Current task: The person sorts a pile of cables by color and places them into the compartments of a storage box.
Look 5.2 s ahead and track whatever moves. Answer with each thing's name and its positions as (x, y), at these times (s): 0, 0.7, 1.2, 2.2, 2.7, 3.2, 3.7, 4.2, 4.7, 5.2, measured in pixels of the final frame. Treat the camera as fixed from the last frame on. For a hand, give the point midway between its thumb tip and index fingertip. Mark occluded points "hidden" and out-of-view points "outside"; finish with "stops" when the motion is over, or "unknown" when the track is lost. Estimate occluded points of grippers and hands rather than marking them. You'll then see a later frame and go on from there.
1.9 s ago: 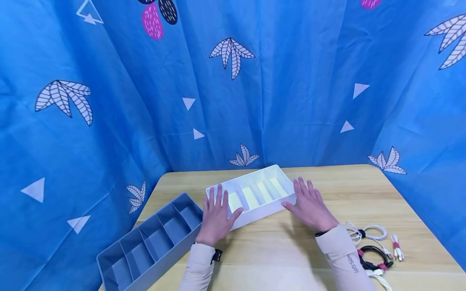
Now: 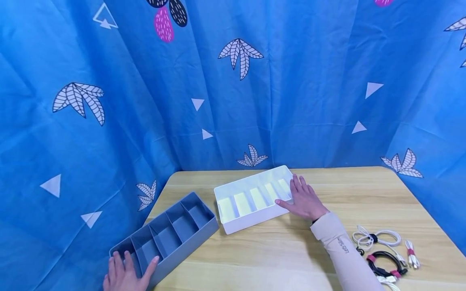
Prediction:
white compartment storage box: (257, 199) (259, 199) (260, 200) (264, 199) (266, 199) (271, 199) hidden hidden hidden hidden
blue-gray compartment storage box: (165, 239) (167, 238) (168, 237) (174, 232) (180, 229) (186, 225) (191, 221) (198, 216) (204, 211) (211, 207)
left hand: (136, 260) (139, 260) (132, 260) (134, 253) (138, 246) (144, 240) (150, 233) (158, 221) (165, 218) (173, 210)

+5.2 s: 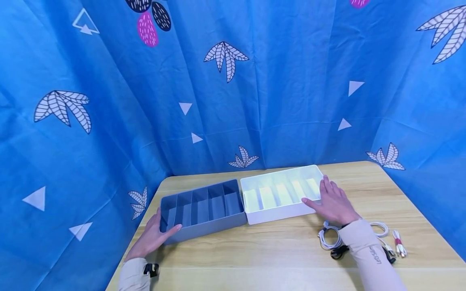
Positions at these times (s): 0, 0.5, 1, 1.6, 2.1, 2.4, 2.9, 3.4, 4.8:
white compartment storage box: hidden (291, 193) (296, 192) (299, 191) (302, 190) (304, 191) (306, 192) (308, 194) (311, 196)
blue-gray compartment storage box: (203, 210) (210, 205) (215, 201) (218, 200) (220, 197) (222, 195) hidden hidden (226, 198)
left hand: (164, 216) (173, 208) (177, 203) (182, 200) unknown

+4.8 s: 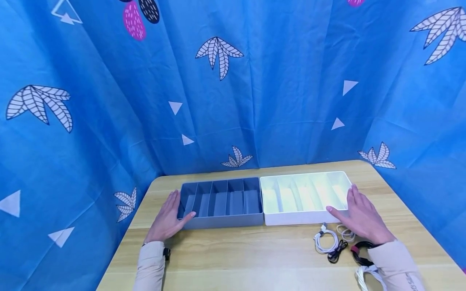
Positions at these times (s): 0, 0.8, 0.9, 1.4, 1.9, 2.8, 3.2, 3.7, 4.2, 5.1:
right hand: (339, 200) (339, 201) (339, 201) (339, 201) (340, 200) (342, 200) (348, 201) (361, 207) (378, 214) (388, 238)

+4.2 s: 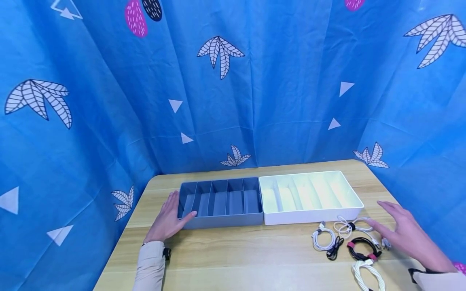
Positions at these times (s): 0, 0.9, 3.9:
right hand: (373, 210) (382, 234) unknown

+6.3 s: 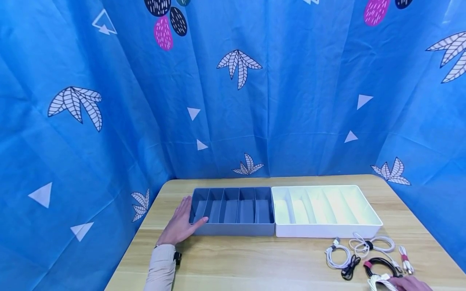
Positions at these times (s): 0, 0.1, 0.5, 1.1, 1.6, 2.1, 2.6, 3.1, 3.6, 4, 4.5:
thick white cable coil with black tie: hidden hidden hidden (378, 274) (369, 263) (362, 255) (357, 249) (347, 241) (339, 235) (333, 231) (324, 225)

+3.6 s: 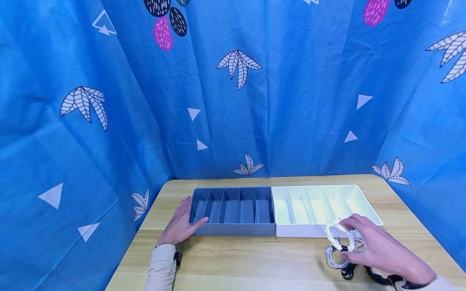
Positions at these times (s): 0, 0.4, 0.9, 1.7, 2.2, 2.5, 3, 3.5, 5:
thick white cable coil with black tie: (339, 235) (333, 231) (324, 225) (314, 220) (307, 216) (304, 213) (300, 211) (295, 208) (280, 203)
right hand: (337, 241) (332, 237) (322, 231) (312, 225) (306, 221) (303, 218) (299, 216) (294, 213) (278, 208)

